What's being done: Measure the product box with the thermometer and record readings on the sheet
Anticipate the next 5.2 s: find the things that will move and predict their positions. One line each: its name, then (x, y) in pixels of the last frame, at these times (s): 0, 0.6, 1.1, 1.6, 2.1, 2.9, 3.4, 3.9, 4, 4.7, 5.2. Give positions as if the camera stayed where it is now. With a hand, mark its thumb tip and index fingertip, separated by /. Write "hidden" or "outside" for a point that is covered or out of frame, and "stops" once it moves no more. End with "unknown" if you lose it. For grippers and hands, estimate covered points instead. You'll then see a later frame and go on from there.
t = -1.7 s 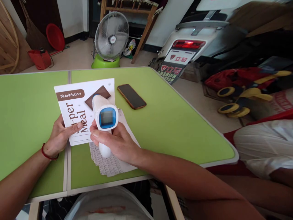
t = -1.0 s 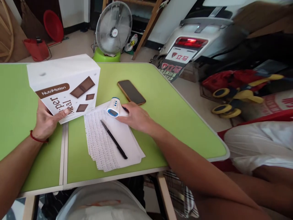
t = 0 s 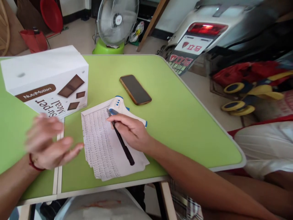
black pen: (122, 141) (139, 127) (135, 128) (132, 129) (132, 130) (134, 129) (135, 130) (132, 131) (132, 131) (134, 130) (135, 132)
right hand: (115, 126)/(106, 123) (114, 123)/(111, 123) (109, 128)/(111, 129) (108, 130)/(109, 132) (109, 130)/(110, 133) (110, 129)/(110, 132) (110, 129)/(111, 132) (108, 131)/(109, 133) (108, 131)/(109, 133) (110, 130)/(111, 133) (110, 131)/(112, 134)

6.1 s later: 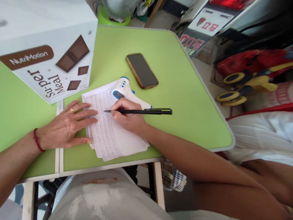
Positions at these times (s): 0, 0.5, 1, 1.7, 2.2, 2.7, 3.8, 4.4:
white NutriMotion product box: (50, 49) (50, 49) (50, 49) (50, 49) (50, 49) (50, 49) (42, 54) (64, 75)
white and blue infrared thermometer: (125, 90) (125, 90) (125, 90) (125, 90) (125, 90) (125, 90) (122, 92) (150, 92)
black pen: (139, 111) (137, 113) (135, 114) (137, 113) (139, 112) (139, 113) (115, 122) (115, 122)
right hand: (113, 111)/(114, 115) (112, 113)/(112, 116) (110, 115)/(112, 117) (112, 114)/(113, 116) (113, 113)/(114, 116) (114, 113)/(116, 117) (121, 101)/(126, 88) (119, 123)/(117, 113)

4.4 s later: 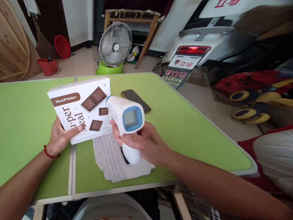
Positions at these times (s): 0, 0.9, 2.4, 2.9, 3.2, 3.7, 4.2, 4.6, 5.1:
white NutriMotion product box: (82, 110) (90, 117) (90, 116) (74, 102) (72, 101) (72, 100) (77, 96) stops
white and blue infrared thermometer: (127, 122) (109, 126) (108, 126) (124, 120) (126, 117) stops
black pen: (125, 158) (125, 158) (125, 158) (125, 158) (125, 158) (125, 158) (127, 134) (139, 126) (135, 130)
left hand: (83, 127)/(75, 114) (89, 131)/(81, 117) (89, 132)/(82, 117) (82, 123)/(73, 112) (81, 122)/(71, 107) (80, 120)/(72, 109) (86, 136)/(86, 127) (99, 153)/(105, 142) (99, 160)/(105, 143)
right hand: (116, 138)/(117, 134) (98, 137)/(99, 135) (97, 138)/(98, 137) (122, 129)/(123, 124) (126, 125)/(130, 122) (129, 125)/(129, 116) (125, 130)/(115, 126) (130, 122)/(125, 125) (120, 131)/(121, 130)

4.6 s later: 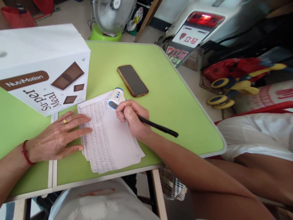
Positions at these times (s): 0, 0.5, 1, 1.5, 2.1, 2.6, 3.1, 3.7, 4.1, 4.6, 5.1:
black pen: (147, 122) (135, 121) (132, 120) (128, 120) stops
left hand: (84, 145)/(92, 131) (84, 152)/(91, 132) stops
right hand: (124, 108)/(117, 112) (110, 118)/(111, 117) (109, 119)/(109, 121) (105, 120)/(105, 121) (105, 121)/(105, 122) (105, 120)/(106, 122) (107, 119)/(106, 122) (106, 119)/(107, 121) (106, 120)/(106, 122) stops

